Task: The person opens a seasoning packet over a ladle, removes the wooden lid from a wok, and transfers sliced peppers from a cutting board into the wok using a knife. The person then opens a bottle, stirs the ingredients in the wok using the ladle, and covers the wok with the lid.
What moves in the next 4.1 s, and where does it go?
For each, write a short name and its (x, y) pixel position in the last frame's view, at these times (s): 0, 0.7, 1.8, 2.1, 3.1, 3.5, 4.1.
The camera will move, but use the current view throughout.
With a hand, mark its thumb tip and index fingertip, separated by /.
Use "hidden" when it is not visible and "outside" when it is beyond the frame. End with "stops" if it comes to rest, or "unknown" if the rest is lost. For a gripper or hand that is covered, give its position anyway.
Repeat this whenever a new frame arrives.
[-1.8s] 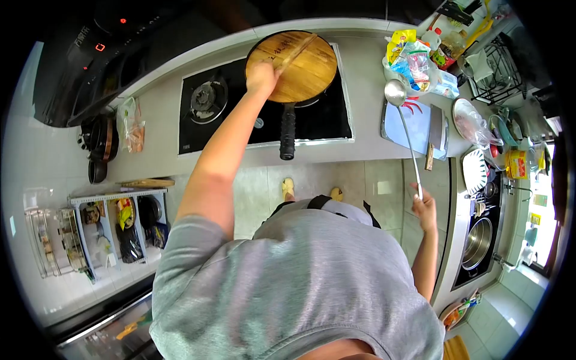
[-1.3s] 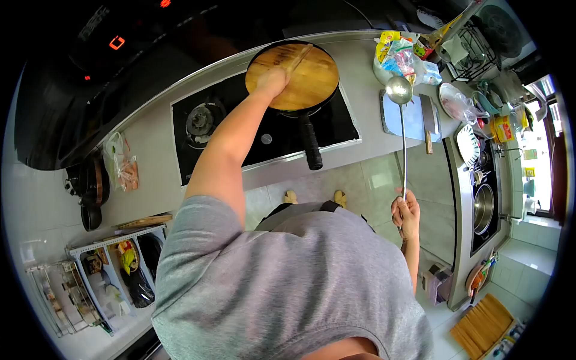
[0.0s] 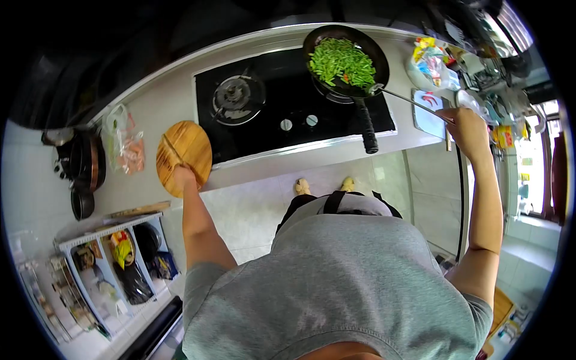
long steel ladle: (407, 100) (386, 84) (383, 88) (386, 69) (417, 85) (389, 68) (379, 72)
left hand: (186, 163)/(182, 168) (322, 126)/(323, 129) (361, 134)/(361, 141) stops
right hand: (452, 127)/(441, 114) (426, 111)/(417, 100) (426, 127)/(417, 112) (417, 110)/(409, 95) (465, 101)/(452, 90) (421, 101)/(414, 90) (393, 99)/(388, 88)

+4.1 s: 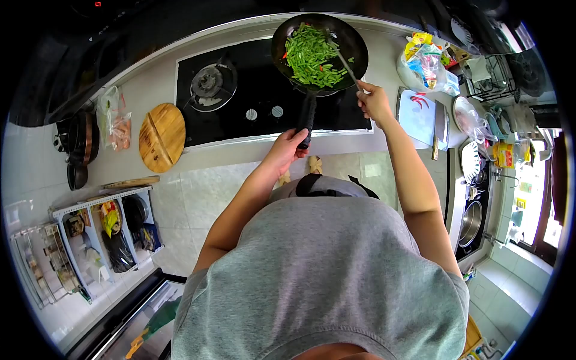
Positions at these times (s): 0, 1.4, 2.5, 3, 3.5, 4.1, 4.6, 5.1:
round wooden lid: (162, 137) (162, 137) (162, 137) (162, 137) (158, 138) (161, 138) (139, 147) (178, 90)
long steel ladle: (345, 65) (360, 81) (379, 81) (358, 61) (346, 71) (340, 69) (356, 66) (355, 64)
left hand: (305, 130)/(308, 136) (304, 132)/(308, 136) (304, 132)/(308, 136) (307, 132)/(311, 138) (174, 137)/(170, 141) (162, 145)/(159, 151) (141, 162)/(141, 167) (171, 106)/(170, 107)
right hand: (358, 95)/(355, 83) (420, 106)/(407, 90) (430, 110)/(420, 97) (399, 105)/(395, 90) (395, 121)/(390, 104) (371, 106)/(365, 97) (382, 112)/(379, 102) (379, 105)/(375, 95)

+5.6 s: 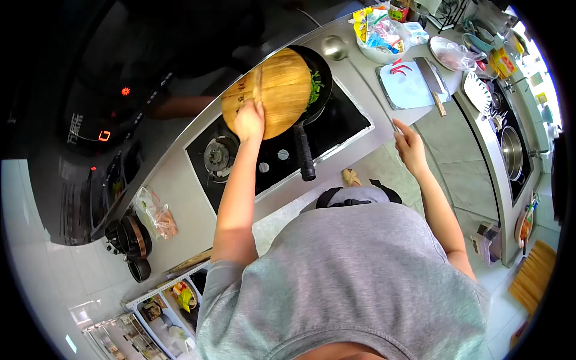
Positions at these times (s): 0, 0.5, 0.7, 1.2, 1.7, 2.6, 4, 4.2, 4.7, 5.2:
round wooden lid: (266, 94) (287, 81) stops
long steel ladle: (362, 80) (409, 109) (412, 106) (420, 101) (429, 104) (419, 87) (415, 98) stops
left hand: (260, 104)/(253, 108) (284, 91)/(277, 94) (285, 93)/(277, 96) (286, 93)/(278, 97) (285, 94)/(277, 97) (285, 139)/(285, 138) (302, 176)/(311, 179) (296, 170)/(304, 175) (282, 156)/(282, 156) (282, 154)/(282, 155)
right hand: (396, 136)/(393, 123) (426, 167)/(426, 155) (429, 164)/(429, 153) (434, 158)/(433, 148) (440, 158)/(439, 149) (416, 120)/(419, 114) (407, 202)/(408, 195) (403, 201)/(404, 193) (410, 210)/(411, 200) (411, 211)/(412, 201)

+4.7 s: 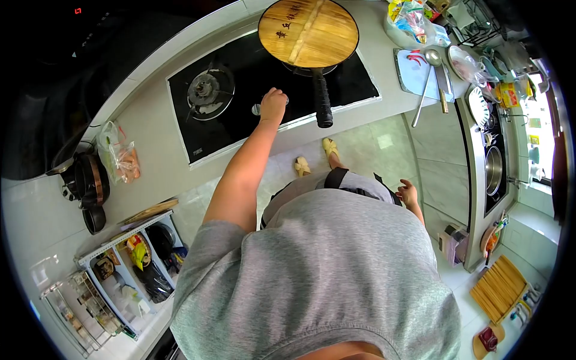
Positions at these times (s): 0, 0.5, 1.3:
left hand: (283, 101)/(283, 100) (283, 99)/(283, 100) (256, 200)/(254, 199)
right hand: (399, 189)/(400, 180) (399, 191)/(400, 182) (382, 213)/(382, 205)

